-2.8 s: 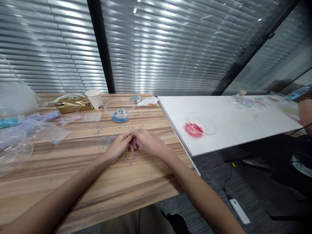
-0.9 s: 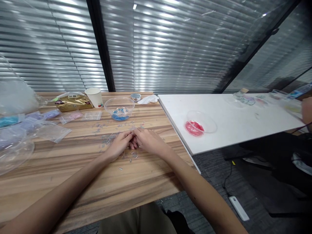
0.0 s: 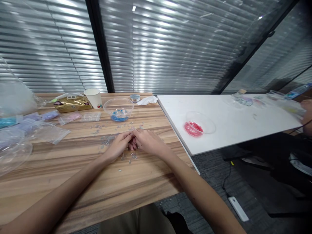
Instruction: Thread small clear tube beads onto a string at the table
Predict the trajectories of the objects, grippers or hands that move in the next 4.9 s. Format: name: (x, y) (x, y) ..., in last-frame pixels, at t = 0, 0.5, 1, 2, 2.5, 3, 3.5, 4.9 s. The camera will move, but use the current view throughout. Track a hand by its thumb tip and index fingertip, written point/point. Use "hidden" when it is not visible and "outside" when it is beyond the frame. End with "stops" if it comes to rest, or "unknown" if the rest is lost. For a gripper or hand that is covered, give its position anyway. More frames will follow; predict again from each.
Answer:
string with blue and clear beads: (131, 140) (132, 138) (137, 133) (135, 135) (132, 138) hidden hidden hidden
left hand: (137, 134)/(137, 142) (137, 134)/(137, 140) (138, 135)/(137, 141) (138, 135)/(135, 142) (137, 136)/(137, 141) (133, 139)/(134, 141) stops
right hand: (136, 138)/(135, 139) (138, 137)/(136, 137) (142, 122)/(141, 122) (136, 126)/(133, 126) (131, 131)/(129, 131) (130, 135)/(127, 136) (130, 137)/(126, 137) (130, 138)/(129, 139)

